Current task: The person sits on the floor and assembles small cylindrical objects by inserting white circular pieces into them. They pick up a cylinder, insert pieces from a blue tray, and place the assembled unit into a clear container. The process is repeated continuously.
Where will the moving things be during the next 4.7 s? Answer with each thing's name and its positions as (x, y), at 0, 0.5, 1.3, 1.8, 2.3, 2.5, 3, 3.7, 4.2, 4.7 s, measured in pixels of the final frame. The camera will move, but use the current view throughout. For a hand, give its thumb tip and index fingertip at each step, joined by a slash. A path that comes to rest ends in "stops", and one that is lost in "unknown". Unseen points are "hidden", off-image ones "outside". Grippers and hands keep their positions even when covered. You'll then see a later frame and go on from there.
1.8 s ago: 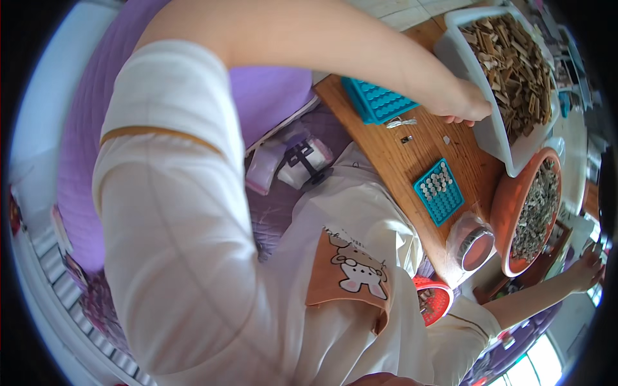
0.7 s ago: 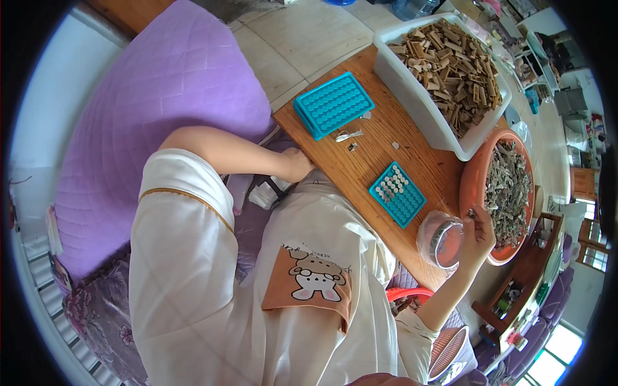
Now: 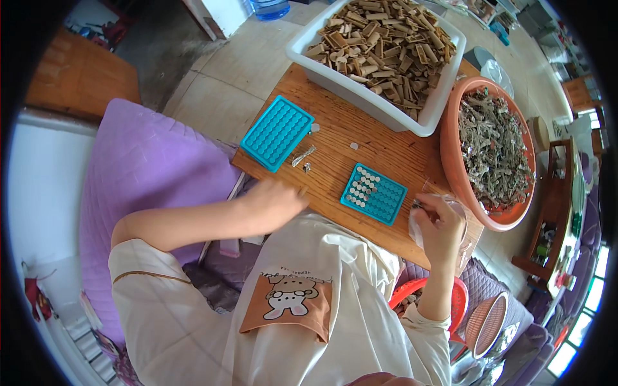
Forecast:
brown plastic half shell: hidden hidden (335, 162) (334, 134) (333, 143) (330, 136) (327, 129) (326, 124) (329, 133) (326, 149)
LED module with wire bundle: (418, 205) (403, 193) (354, 171) (336, 156) (339, 155) (332, 144) (325, 129) (325, 126) (329, 137) (328, 146)
left hand: (287, 209)/(294, 198) (387, 131)/(382, 110) (343, 174)/(348, 160) (337, 134)/(348, 128) (333, 162)/(342, 136) (332, 150)/(342, 127) (331, 121)/(337, 118) (322, 105)/(337, 114) (334, 143)/(343, 134) (332, 145)/(340, 147)
right hand: (417, 210)/(420, 198) (400, 197)/(408, 191) (352, 182)/(367, 177) (336, 161)/(349, 161) (331, 166)/(348, 159) (328, 165)/(337, 150) (334, 158)/(343, 149) (317, 156)/(336, 134) (320, 156)/(334, 140) (380, 182)/(392, 171)

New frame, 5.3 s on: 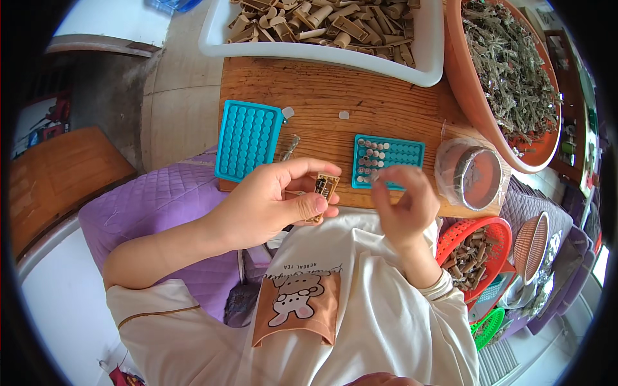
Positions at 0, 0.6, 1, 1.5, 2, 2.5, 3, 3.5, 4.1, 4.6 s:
brown plastic half shell: (323, 193) (319, 194) (323, 197) (324, 199) (312, 208) (316, 205) (322, 202) (323, 198) (320, 194) (329, 210)
LED module with wire bundle: (323, 187) (318, 195) (323, 198) (324, 200) (315, 199) (320, 197) (325, 195) (324, 194) hidden hidden
left hand: (329, 203)/(337, 174) (319, 204)/(334, 193) (323, 208)/(338, 196) (325, 213)/(338, 192) (317, 203)/(332, 201) (321, 198)/(335, 194) (328, 203)/(338, 188) (324, 207)/(336, 187) (316, 208)/(328, 187) (327, 220)/(341, 213)
right hand: (379, 179)/(389, 172) (391, 156)/(398, 145) (392, 148)/(392, 139) (334, 206)/(348, 206) (364, 179)/(371, 172) (385, 151)/(387, 141) (390, 148)/(392, 138) (341, 197)/(350, 194) (333, 200)/(337, 194) (344, 191)/(329, 139)

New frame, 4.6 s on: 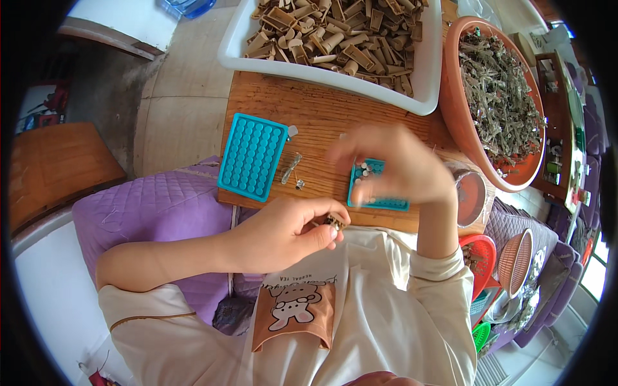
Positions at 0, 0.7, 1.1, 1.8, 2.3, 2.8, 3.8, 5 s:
brown plastic half shell: (334, 223) (316, 169) (318, 156) (305, 143) (308, 168) (300, 179) (316, 178) (312, 181)
LED module with wire bundle: hidden (317, 160) (319, 156) (271, 103) (254, 103) (275, 140) hidden (292, 238)
brown plastic half shell: hidden (378, 39) (377, 129) (321, 145) (308, 157) (300, 167) (319, 173) (319, 180)
left hand: (333, 231)/(344, 226) (305, 151)/(328, 138) (312, 159)/(324, 124) (312, 161)/(314, 120) (324, 183)/(321, 137) (320, 203)/(323, 164) (327, 186)/(325, 184) (307, 155)/(330, 166)
right hand: (351, 205)/(339, 158) (388, 54)/(383, 50) (383, 150)/(384, 120) (311, 165)/(313, 139) (282, 180)/(284, 148) (299, 207)/(300, 179) (455, 194)/(455, 185) (429, 183)/(429, 175)

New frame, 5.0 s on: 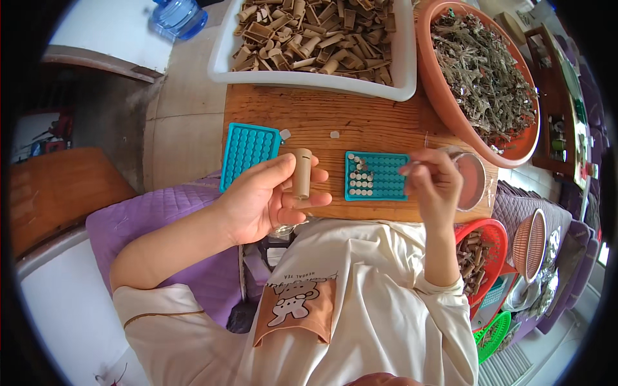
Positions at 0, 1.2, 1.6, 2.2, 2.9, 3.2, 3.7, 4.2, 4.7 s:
brown plastic half shell: (298, 175) (311, 207) (310, 196) (303, 183) (340, 194) (374, 189) hidden hidden hidden
LED module with wire bundle: (284, 230) hidden hidden hidden (359, 126) (385, 125) hidden hidden hidden
brown plastic half shell: (304, 174) (316, 207) (314, 196) (308, 182) (344, 194) (377, 189) hidden hidden hidden
small clear plastic tab: (402, 170) (325, 196) (324, 184) (319, 168) hidden hidden hidden hidden hidden
left hand: (289, 151)/(314, 160) (311, 188)/(328, 184) (308, 174)/(327, 176) (297, 160)/(314, 159) (316, 217)/(325, 217) (318, 222)/(337, 225) (316, 223)/(334, 223) (305, 218)/(319, 212) (285, 144)/(311, 142)
right hand: (416, 165)/(415, 157) (325, 199)/(334, 195) (326, 187)/(332, 182) (328, 161)/(331, 155) (369, 204)/(323, 179) (401, 193)/(377, 173) (506, 251)/(507, 245) (364, 7)/outside (314, 162)/(301, 149)

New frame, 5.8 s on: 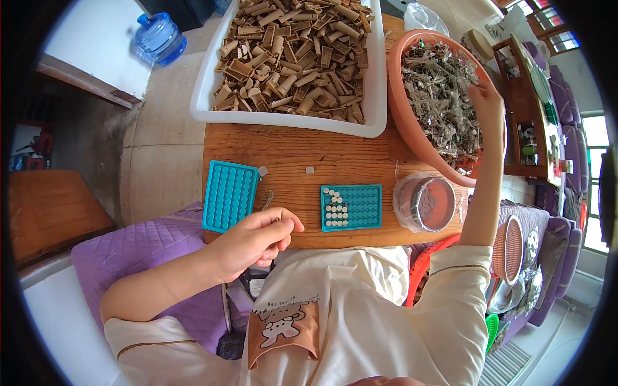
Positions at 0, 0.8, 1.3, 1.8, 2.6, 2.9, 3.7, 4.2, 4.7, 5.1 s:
brown plastic half shell: hidden hidden (274, 241) (271, 215) (285, 204) (284, 206) (263, 189) (270, 189) (290, 206) (292, 221)
LED module with wire bundle: (464, 101) (506, 112) (528, 83) (323, 191) (300, 211) (294, 212) (264, 185) (270, 186) (286, 209) (291, 214)
left hand: (292, 223)/(299, 231) (294, 227)/(300, 234) (294, 222)/(301, 230) (296, 219)/(304, 204) (290, 222)/(295, 187) (288, 224)/(293, 182) (255, 183)/(267, 164) (258, 180)/(279, 163) (285, 217)/(291, 197) (292, 222)/(300, 203)
right hand: (473, 86)/(475, 84) (544, 114)/(535, 99) (536, 93)/(530, 75) (334, 189)/(333, 184) (303, 217)/(310, 212) (297, 219)/(301, 213) (281, 210)/(288, 182) (293, 214)/(291, 168) (277, 216)/(284, 203) (354, 197)/(356, 180)

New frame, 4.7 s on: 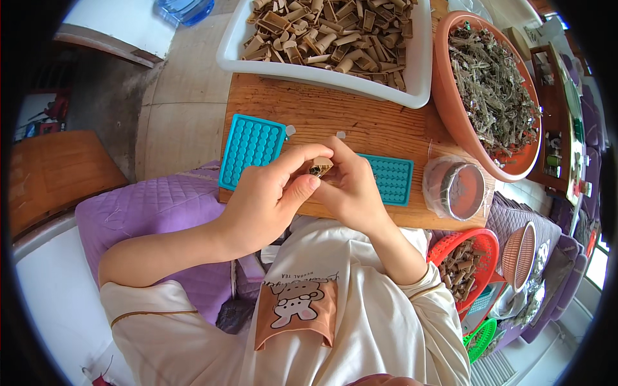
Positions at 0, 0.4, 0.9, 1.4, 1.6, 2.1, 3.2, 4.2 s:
brown plastic half shell: (321, 167) (322, 185) (321, 183) (323, 182) (315, 195) (322, 195) (318, 193) (329, 198)
LED module with wire bundle: (317, 171) (322, 176) (321, 172) (322, 182) (319, 186) (320, 195) (317, 193) (328, 200)
silver button battery: hidden hidden (374, 171) (330, 185) hidden hidden hidden hidden
left hand: (315, 179)/(323, 157) (323, 185)/(332, 166) (323, 180)/(330, 161) (325, 194)/(331, 168) (319, 196)/(332, 180) (317, 205)/(333, 190) (317, 203)/(328, 189) (329, 205)/(337, 190)
right hand: (304, 177)/(313, 164) (385, 169)/(389, 152) (382, 175)/(382, 165) (330, 189)/(343, 185) (344, 190)/(354, 182) (379, 182)/(383, 170) (332, 203)/(331, 195) (379, 185)/(385, 177)

